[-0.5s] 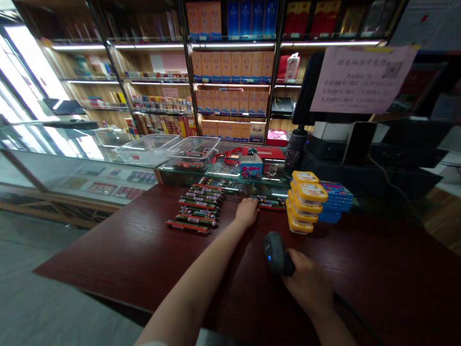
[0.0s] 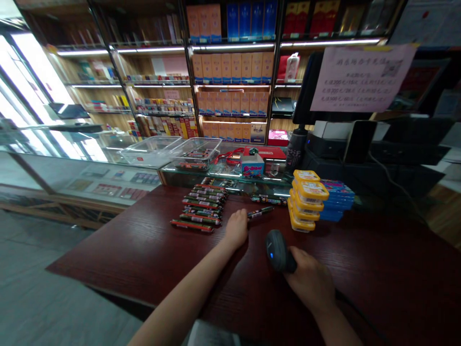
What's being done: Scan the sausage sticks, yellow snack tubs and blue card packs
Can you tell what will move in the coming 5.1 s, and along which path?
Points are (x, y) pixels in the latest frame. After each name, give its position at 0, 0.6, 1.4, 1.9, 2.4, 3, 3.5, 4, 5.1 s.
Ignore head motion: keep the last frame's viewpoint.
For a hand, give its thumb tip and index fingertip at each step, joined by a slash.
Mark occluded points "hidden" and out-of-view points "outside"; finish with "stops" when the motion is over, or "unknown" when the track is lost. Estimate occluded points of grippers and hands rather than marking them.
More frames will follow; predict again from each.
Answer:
wrapped sausage stick: (259, 212) (252, 212) (252, 212) (207, 218) (188, 236) (193, 239) (187, 233) stops
wrapped sausage stick: (268, 202) (268, 202) (268, 202) (268, 202) (268, 202) (268, 202) (270, 201) (272, 204) (249, 210)
left hand: (246, 219)/(248, 217) (242, 221)/(243, 217) (244, 222)/(246, 215) (195, 219)/(200, 213) (179, 233)/(178, 225) (203, 227)/(201, 213) (257, 210)/(261, 201) (257, 205)/(259, 206) (238, 222)/(241, 217)
right hand: (289, 263)/(286, 256) (277, 262)/(276, 251) (289, 259)/(288, 252) (291, 263)/(290, 256) (291, 265)/(289, 257) (290, 263)/(288, 259) (289, 262)/(286, 256) (290, 263)/(285, 256) (273, 267)/(273, 255)

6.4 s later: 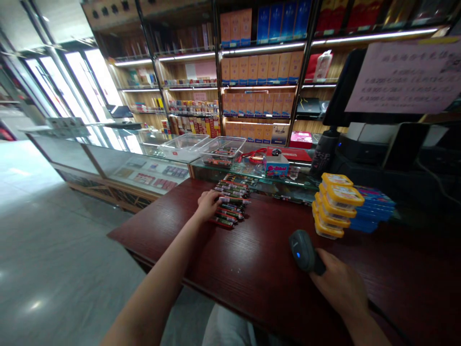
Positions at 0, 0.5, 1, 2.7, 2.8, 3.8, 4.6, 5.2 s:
wrapped sausage stick: (292, 200) (292, 200) (292, 200) hidden (274, 207) (257, 201) (229, 200) (227, 195)
left hand: (221, 200)/(225, 197) (215, 202)/(218, 195) (253, 201)/(256, 193) unknown
right hand: (315, 264)/(312, 257) (316, 264)/(312, 256) (317, 263)/(314, 256) (302, 263)/(300, 250) (303, 262)/(300, 250) (317, 265)/(315, 255) (317, 265)/(314, 256) (313, 262)/(312, 255)

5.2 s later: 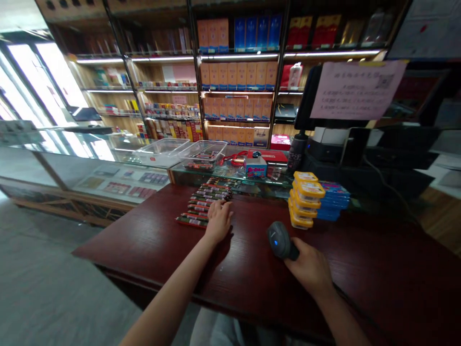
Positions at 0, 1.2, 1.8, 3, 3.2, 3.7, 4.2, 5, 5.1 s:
handheld barcode scanner: (280, 240) (327, 243) (277, 233) (286, 237) (285, 237) (284, 238) (285, 234) (330, 243) (330, 243)
yellow snack tub: (311, 190) (287, 184) (252, 204) (248, 204) (248, 203) (241, 193) stops
left hand: (230, 212)/(232, 204) (274, 190)/(279, 185) (245, 210)/(247, 206) (241, 212)/(246, 209) (251, 213)/(253, 214) (240, 199)/(241, 201) (249, 204)/(251, 199) (297, 203)/(305, 198) (292, 202)/(300, 196)
right hand: (288, 254)/(287, 247) (323, 256)/(325, 247) (275, 245)/(277, 236) (292, 248)/(291, 243) (292, 249)/(291, 244) (292, 249)/(290, 245) (292, 246)/(292, 243) (333, 257)/(334, 255) (333, 257)/(334, 254)

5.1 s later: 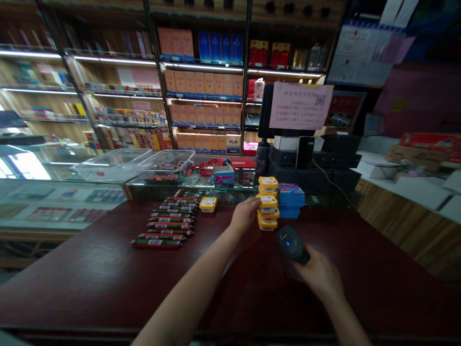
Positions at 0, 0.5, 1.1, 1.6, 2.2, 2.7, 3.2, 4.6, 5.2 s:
handheld barcode scanner: (291, 243) (257, 248) (249, 247) (256, 248) (253, 255) (253, 255) (252, 255) (260, 247) (259, 249)
yellow snack tub: (267, 202) (223, 218) (222, 219) (222, 222) (207, 199) stops
yellow snack tub: (269, 213) (269, 213) (269, 213) (269, 213) (269, 213) (269, 213) (269, 213) (270, 211) (228, 218)
left hand: (257, 209)/(263, 202) (215, 224)/(219, 218) (217, 227)/(219, 223) (215, 227)/(218, 221) (199, 204)/(204, 199) (198, 204)/(204, 199) (216, 208)/(204, 194) (263, 217)/(266, 217) (221, 224)/(223, 223)
right hand: (294, 256)/(295, 253) (256, 264)/(255, 252) (245, 260)/(245, 249) (261, 258)/(260, 250) (262, 263)/(258, 256) (263, 263)/(258, 256) (263, 263)/(258, 256) (270, 256)/(270, 254) (267, 258)/(267, 254)

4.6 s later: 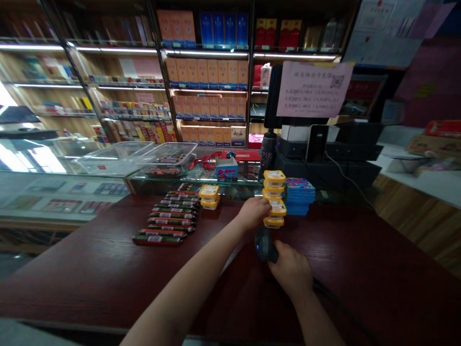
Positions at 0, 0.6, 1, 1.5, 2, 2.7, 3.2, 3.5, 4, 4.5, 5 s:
handheld barcode scanner: (264, 246) (263, 248) (255, 247) (251, 249) (262, 250) (261, 253) (262, 254) (261, 254) (262, 250) stops
yellow snack tub: (276, 208) (231, 215) (223, 217) (223, 218) (221, 214) (208, 186) stops
yellow snack tub: (274, 177) (274, 177) (274, 177) (274, 177) (274, 177) (274, 177) (274, 177) (274, 177) (274, 177) (274, 176) (264, 180)
left hand: (268, 215)/(272, 214) (223, 221)/(225, 220) (216, 226)/(217, 224) (216, 226)/(218, 225) (212, 224)/(216, 220) (199, 191)/(203, 189) (201, 203)/(202, 195) (215, 218)/(217, 213) (225, 217)/(227, 209) (266, 187)/(270, 178) (254, 188)/(258, 184)
right hand: (275, 256)/(275, 254) (272, 258)/(272, 254) (252, 261)/(253, 251) (251, 263)/(251, 252) (272, 260)/(269, 252) (273, 262)/(267, 256) (272, 262)/(267, 255) (271, 263)/(267, 256) (273, 261)/(270, 256) stops

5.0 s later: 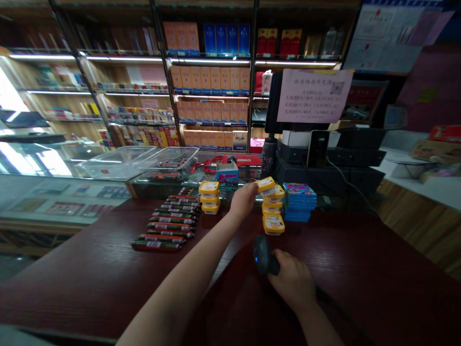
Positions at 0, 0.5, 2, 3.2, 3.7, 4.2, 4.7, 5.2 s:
yellow snack tub: (265, 185) (230, 222) (207, 180) stops
yellow snack tub: (274, 224) (274, 224) (274, 224) (274, 224) (270, 225) (231, 223) (230, 224) (225, 225)
left hand: (254, 193)/(259, 190) (221, 229)/(224, 225) (199, 188)/(202, 183) (253, 221)/(260, 217) (260, 232)/(263, 231) (222, 230)/(225, 228) (223, 232)/(225, 227) (214, 231)/(221, 227)
right hand: (277, 268)/(273, 263) (267, 269)/(265, 258) (274, 273)/(267, 263) (276, 270)/(273, 264) (276, 270)/(274, 265) (273, 271)/(270, 263) (261, 273)/(257, 259) (270, 267)/(269, 257)

